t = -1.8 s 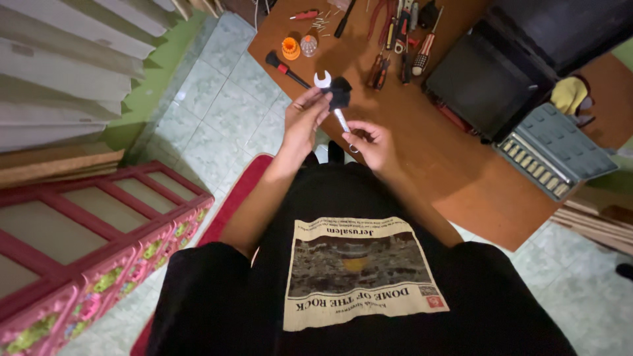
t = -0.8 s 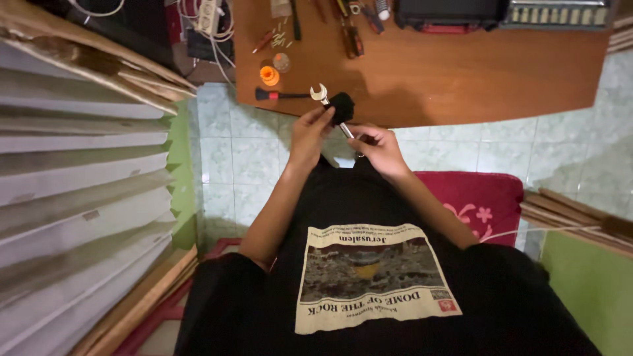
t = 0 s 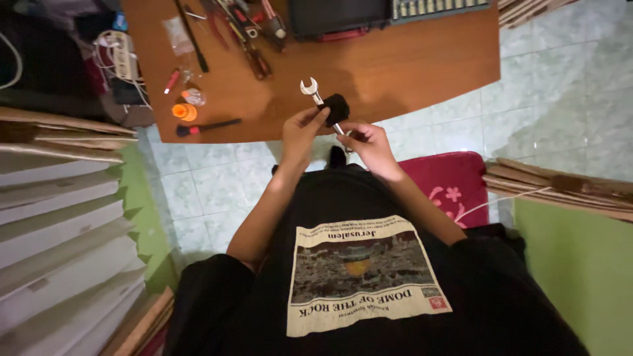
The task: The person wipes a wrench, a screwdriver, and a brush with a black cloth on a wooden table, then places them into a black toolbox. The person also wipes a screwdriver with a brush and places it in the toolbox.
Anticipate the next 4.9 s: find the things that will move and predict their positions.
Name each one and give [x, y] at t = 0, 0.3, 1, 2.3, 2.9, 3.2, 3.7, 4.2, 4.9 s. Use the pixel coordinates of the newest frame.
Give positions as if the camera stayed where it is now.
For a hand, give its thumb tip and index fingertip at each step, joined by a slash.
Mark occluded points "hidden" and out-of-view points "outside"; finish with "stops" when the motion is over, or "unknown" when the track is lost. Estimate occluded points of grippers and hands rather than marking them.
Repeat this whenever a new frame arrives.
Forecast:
silver combination wrench: [327, 113] [340, 113] [349, 116] [342, 113] [353, 105] [355, 106] [355, 101] stops
black cloth: [335, 109] [352, 110] [358, 114] [350, 112] [345, 105] [350, 103] [350, 101] [358, 95] [367, 91]
left hand: [324, 114]/[327, 111] [340, 117]/[341, 111] [330, 114]/[328, 109] [322, 118]/[327, 118] [323, 115]/[331, 113] stops
right hand: [341, 139]/[338, 131] [355, 131]/[352, 125] [360, 119]/[355, 113] [349, 128]/[346, 108] [345, 126]/[346, 105] [346, 122]/[346, 103] [352, 127]/[347, 111] [363, 120]/[356, 99] [372, 116]/[365, 95]

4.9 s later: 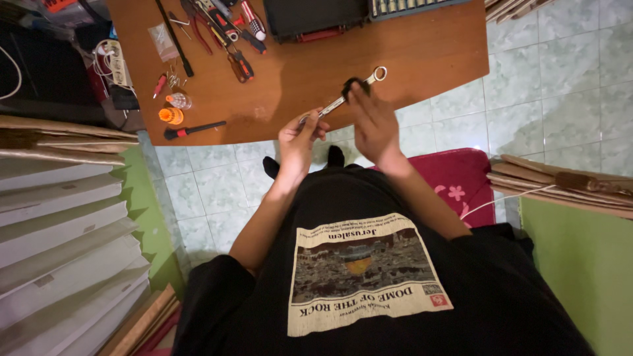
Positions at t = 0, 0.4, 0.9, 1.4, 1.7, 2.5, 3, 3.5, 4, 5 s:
silver combination wrench: [341, 100] [343, 99] [349, 99] [347, 100] [355, 95] [353, 90] [356, 93] [359, 102] [358, 101] [316, 85]
black cloth: [354, 89] [372, 78] [383, 84] [380, 94] [348, 108] [352, 108] [345, 120] [369, 87] [373, 85] [349, 122]
left hand: [312, 116]/[321, 110] [312, 116]/[321, 111] [313, 117]/[322, 112] [315, 117]/[324, 111] [326, 113]/[334, 106] [336, 131]/[340, 124] [332, 132]/[338, 127] [335, 133]/[341, 129] [333, 132]/[339, 127] [330, 124]/[333, 116]
right hand: [361, 114]/[351, 93] [380, 108]/[372, 83] [393, 97]/[392, 74] [391, 83]/[387, 72] [359, 97]/[351, 97] [355, 105]/[348, 94] [356, 135]/[342, 121] [380, 109]/[365, 89] [385, 107]/[370, 87] [343, 125]/[339, 124]

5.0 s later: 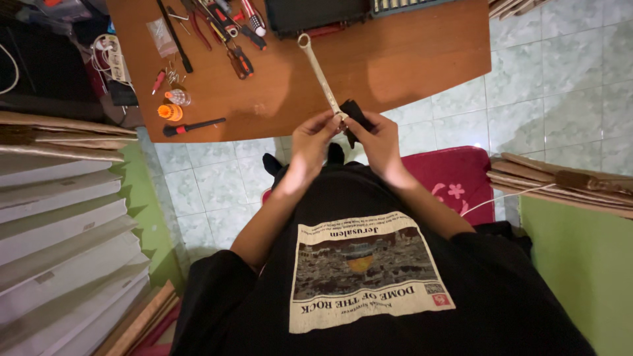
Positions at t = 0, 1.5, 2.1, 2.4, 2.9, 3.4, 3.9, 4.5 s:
silver combination wrench: [322, 81] [347, 128] [350, 128] [350, 128] [348, 123] [350, 124] [364, 109] [366, 105]
black cloth: [355, 119] [375, 109] [370, 106] [369, 109] [368, 107] [358, 117] [376, 96] [367, 104]
left hand: [335, 120]/[338, 112] [342, 142]/[349, 129] [347, 140]/[353, 125] [341, 144]/[351, 129] [334, 135]/[346, 126] [348, 139]/[350, 121] [343, 142]/[351, 136] [344, 138]/[352, 137]
right hand: [349, 122]/[345, 120] [372, 116]/[372, 98] [367, 120]/[362, 97] [366, 123]/[359, 103] [368, 120]/[361, 104] [365, 117]/[377, 95] [387, 92]/[387, 84] [373, 102]/[374, 91]

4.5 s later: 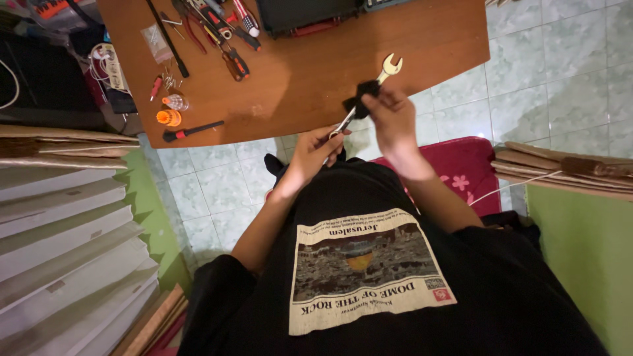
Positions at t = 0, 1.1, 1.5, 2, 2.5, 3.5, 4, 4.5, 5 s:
silver combination wrench: [361, 102] [357, 104] [335, 92] [328, 82] [317, 78] [313, 74] [331, 68] [340, 26] outside
black cloth: [362, 100] [354, 108] [365, 80] [345, 76] [377, 77] stops
left hand: [339, 136]/[348, 134] [332, 139]/[341, 138] [317, 130]/[327, 130] [317, 118]/[326, 116] [314, 113]/[321, 107] [311, 119]/[307, 107] [311, 127]/[307, 98] [333, 100]/[322, 63] [358, 46]/[344, 3]
right hand: [368, 98]/[369, 87] [356, 105]/[354, 99] [369, 74]/[368, 75] [344, 72]/[346, 68] [346, 72]/[342, 66] [312, 89]/[307, 85] [329, 85]/[326, 77] [342, 43]/[339, 36] outside

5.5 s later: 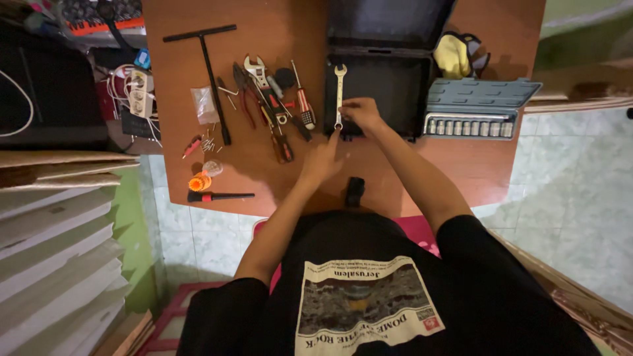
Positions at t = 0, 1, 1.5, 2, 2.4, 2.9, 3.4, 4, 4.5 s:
silver combination wrench: [339, 97] [340, 101] [339, 101] [339, 102] [338, 101] [324, 106] stops
left hand: [347, 157]/[337, 126] [349, 156]/[336, 129] [349, 156]/[336, 130] [349, 154]/[335, 132] [348, 153]/[334, 131] [332, 170]/[320, 148] [298, 205]/[291, 192] [267, 223]/[264, 220] [259, 214]/[254, 220]
right hand: [339, 108]/[339, 104] [341, 113]/[342, 108] [340, 112]/[342, 105] [339, 112]/[341, 107] [339, 110]/[341, 105] [346, 124]/[347, 119] [335, 168]/[334, 166] [301, 184]/[301, 182] [297, 177]/[299, 173]

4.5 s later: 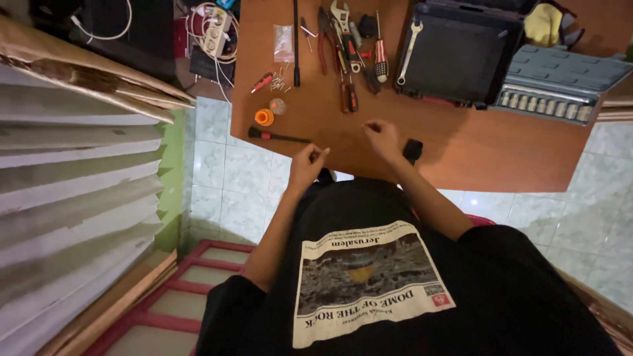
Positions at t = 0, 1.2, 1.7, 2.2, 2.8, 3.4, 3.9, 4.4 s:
black cloth: [412, 151] [412, 151] [412, 151] [412, 151] [412, 151] [396, 166] [399, 157] [386, 175]
screwdriver with American flag handle: [380, 52] [376, 63] [381, 57] [368, 112] [361, 154] [361, 161] [364, 163] [376, 166]
left hand: [328, 151]/[320, 158] [361, 113]/[357, 118] [351, 120]/[348, 123] [359, 140]/[356, 128] [360, 170]/[363, 162] [358, 182]/[360, 167] [362, 189]/[363, 169] [371, 191]/[374, 171]
right hand: [364, 127]/[366, 124] [379, 77]/[384, 78] [376, 70]/[386, 68] [367, 135]/[372, 128] [365, 190]/[370, 168] [398, 163]/[413, 151] [397, 159]/[399, 157] [392, 190]/[401, 188]

